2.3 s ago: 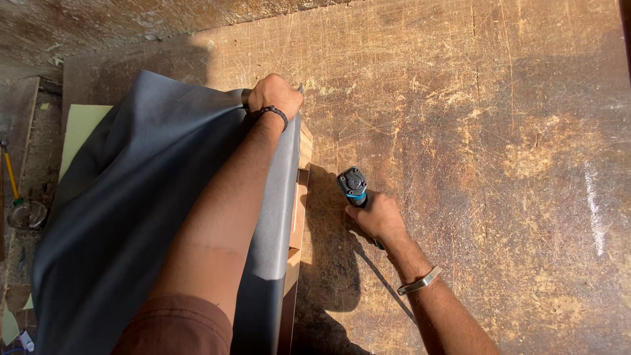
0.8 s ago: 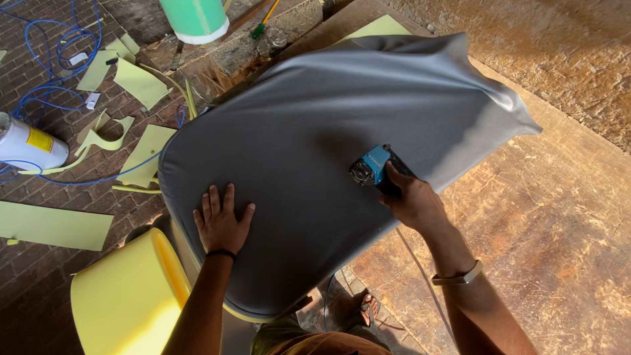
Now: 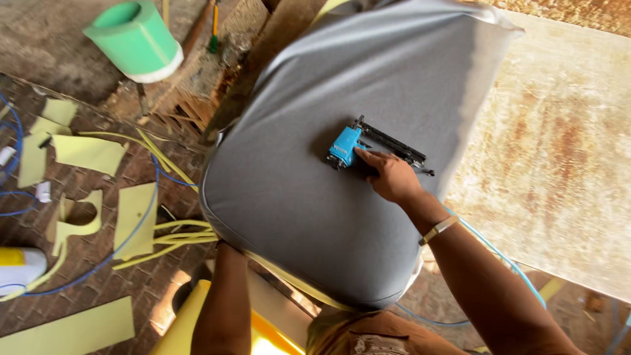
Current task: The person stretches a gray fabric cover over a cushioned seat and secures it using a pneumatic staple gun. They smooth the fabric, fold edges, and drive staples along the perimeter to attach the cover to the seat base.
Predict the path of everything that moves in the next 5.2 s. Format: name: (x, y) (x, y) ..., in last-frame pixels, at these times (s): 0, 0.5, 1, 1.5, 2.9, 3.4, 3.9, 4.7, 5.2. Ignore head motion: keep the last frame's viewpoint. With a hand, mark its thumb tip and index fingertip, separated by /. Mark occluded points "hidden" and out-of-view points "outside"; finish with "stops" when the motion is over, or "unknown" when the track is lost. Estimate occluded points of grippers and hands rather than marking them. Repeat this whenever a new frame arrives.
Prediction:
blue pneumatic staple gun: (370, 150) (447, 158) (434, 156) (429, 156) (449, 138) (449, 138) (449, 138) (449, 138) (468, 153)
gray fabric seat cover: (350, 158) (432, 159) (440, 162) (440, 162) (420, 89) (417, 87) (410, 63) (418, 91) (423, 126)
left hand: (214, 194)/(239, 184) (323, 268)/(329, 274) (292, 171)/(294, 166) (318, 105)/(322, 103) (368, 1)/outside (356, 45)/(360, 50) (353, 48)/(347, 47) (351, 57)/(350, 65) (360, 63)/(362, 62)
right hand: (372, 180)/(360, 148) (433, 184)/(439, 148) (416, 178)/(434, 150) (407, 173)/(430, 153) (353, 53)/(365, 61) (354, 59)/(355, 63) (334, 55)/(343, 53) (341, 67)/(342, 67) (426, 175)/(470, 168)

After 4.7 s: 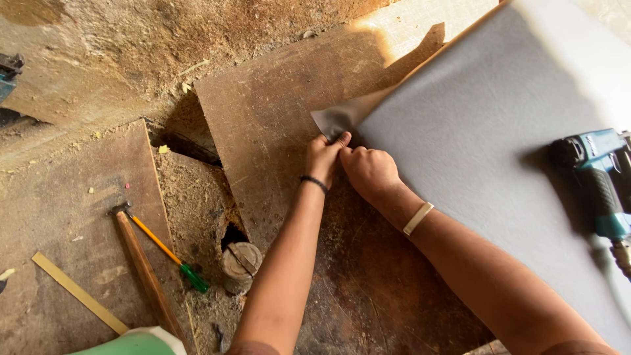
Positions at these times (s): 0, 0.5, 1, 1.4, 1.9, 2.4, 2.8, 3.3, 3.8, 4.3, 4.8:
blue pneumatic staple gun: (597, 177) (606, 170) (457, 197) (367, 196) (359, 189) (369, 212) (454, 317) outside outside outside outside
gray fabric seat cover: (513, 148) (529, 173) (548, 174) (542, 177) (532, 179) (540, 172) (584, 238) (562, 242) (609, 287) (574, 276) (549, 229)
left hand: (344, 135)/(344, 141) (352, 129)/(348, 125) (359, 127)/(358, 125) (366, 129)/(363, 132) (367, 130)/(368, 129) (356, 130)/(357, 130) (408, 252)/(412, 252) outside outside outside (510, 330)/(507, 330)
right hand: (352, 159)/(353, 158) (559, 215)/(626, 189) (449, 250)/(482, 204) (361, 224)/(381, 182) (364, 222)/(376, 177) (366, 241)/(382, 199) (440, 347)/(458, 298) outside outside outside outside

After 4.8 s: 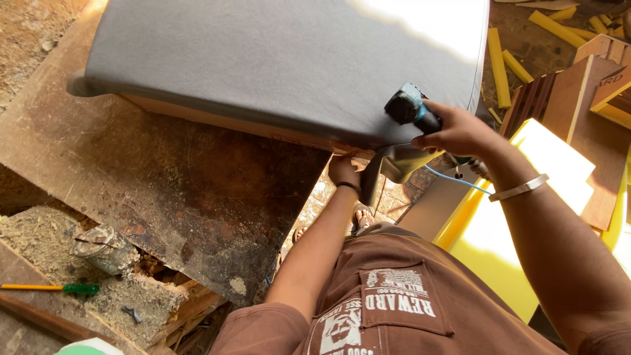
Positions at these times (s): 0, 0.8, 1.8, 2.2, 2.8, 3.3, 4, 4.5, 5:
blue pneumatic staple gun: (419, 113) (414, 152) (388, 189) (384, 190) (374, 183) (358, 183) (331, 175) (316, 169) (297, 163)
left hand: (347, 147)/(349, 149) (414, 192)/(416, 184) (366, 153)/(364, 150) (349, 143)/(347, 142) (347, 141)/(345, 141) (309, 137)/(310, 140) (293, 130)/(291, 130) (274, 123)/(275, 129) (240, 117)/(241, 125)
right hand: (414, 146)/(416, 105) (410, 182)/(411, 134) (398, 208)/(392, 175) (392, 207)/(387, 171) (382, 200)/(376, 165) (365, 199)/(361, 166) (345, 189)/(341, 162) (326, 184)/(324, 161) (307, 188)/(302, 151)

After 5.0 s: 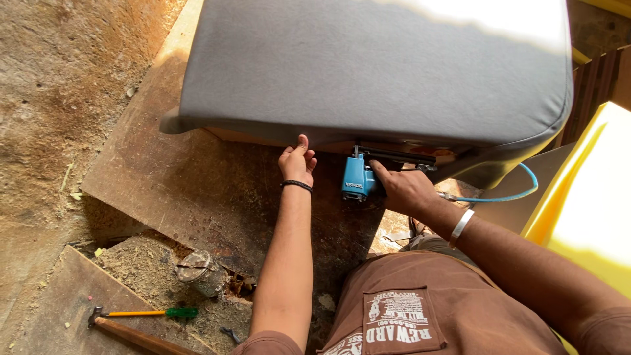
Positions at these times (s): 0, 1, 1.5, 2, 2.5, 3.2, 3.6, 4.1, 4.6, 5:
blue pneumatic staple gun: (372, 174) (315, 162) (286, 158) (262, 154) (243, 152) (308, 163) (453, 156) (492, 1) (463, 17) (407, 83)
gray fabric seat cover: (375, 64) (380, 70) (368, 69) (359, 66) (359, 66) (359, 66) (359, 66) (364, 67) (367, 69) (321, 82)
left hand: (305, 135)/(306, 142) (290, 126)/(291, 129) (261, 122)/(263, 130) (211, 123)/(210, 126) (186, 148)/(187, 152) (233, 153)/(232, 155) (303, 158)/(304, 159) (423, 147)/(415, 170) (393, 148)/(400, 156) (320, 198)/(336, 209)
right hand: (385, 197)/(375, 161) (340, 180)/(325, 149) (313, 177)/(298, 143) (290, 169)/(280, 146) (270, 165)/(259, 143) (332, 182)/(317, 152) (454, 186)/(449, 139) (499, 21)/(470, 11) (470, 44)/(449, 22) (411, 108)/(395, 86)

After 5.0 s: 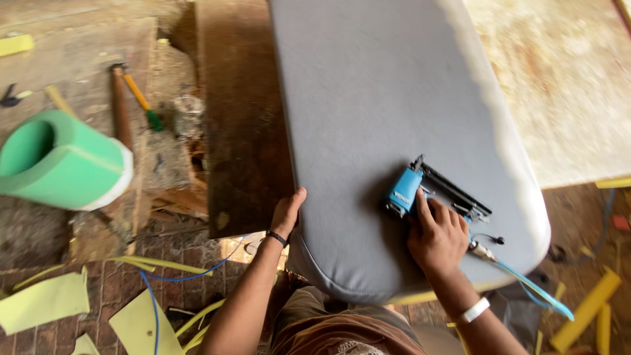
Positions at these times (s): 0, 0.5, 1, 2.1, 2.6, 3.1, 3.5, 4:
blue pneumatic staple gun: (426, 197) (349, 168) (369, 160) (373, 146) (372, 141) (347, 133) (354, 141) (388, 181)
gray fabric seat cover: (399, 133) (364, 144) stops
large metal scissors: (112, 232) (96, 227) (83, 222) (281, 183) (299, 176) stops
left hand: (301, 192)/(302, 211) (248, 200)/(258, 206) (104, 231)/(75, 224) (292, 228)/(274, 213) (265, 237)/(250, 227) outside outside outside
right hand: (413, 216)/(419, 190) (367, 194)/(363, 173) (395, 192)/(390, 170) (374, 168)/(371, 141) (372, 161)/(369, 135) (369, 142)/(372, 132) (380, 161)/(377, 137) (390, 197)/(393, 173)

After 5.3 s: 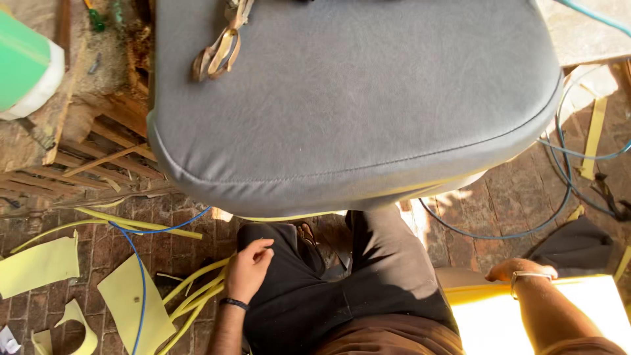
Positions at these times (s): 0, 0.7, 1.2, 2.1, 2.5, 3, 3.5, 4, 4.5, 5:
gray fabric seat cover: (350, 89) (354, 94) (363, 80) (336, 34) (346, 31) (345, 26) (345, 29) (343, 28) (337, 8) (339, 23)
yellow foam-covered panel: (537, 316) outside outside outside outside outside hidden hidden hidden hidden
left hand: (269, 253)/(268, 243) (321, 245)/(326, 238) (319, 251)/(323, 242) (259, 167)/(237, 171) (294, 182)/(261, 171) (314, 169)/(311, 177) (311, 182)/(312, 185) (315, 171)/(319, 175) (342, 170)/(344, 167) (342, 160)/(347, 158)
right hand: (476, 266)/(492, 268) (407, 157)/(418, 119) (419, 149)/(427, 112) (389, 143)/(391, 107) (395, 141)/(403, 103) (366, 179)/(367, 163) (370, 179)/(354, 161) (355, 174)/(359, 165) (363, 181)/(355, 167) outside

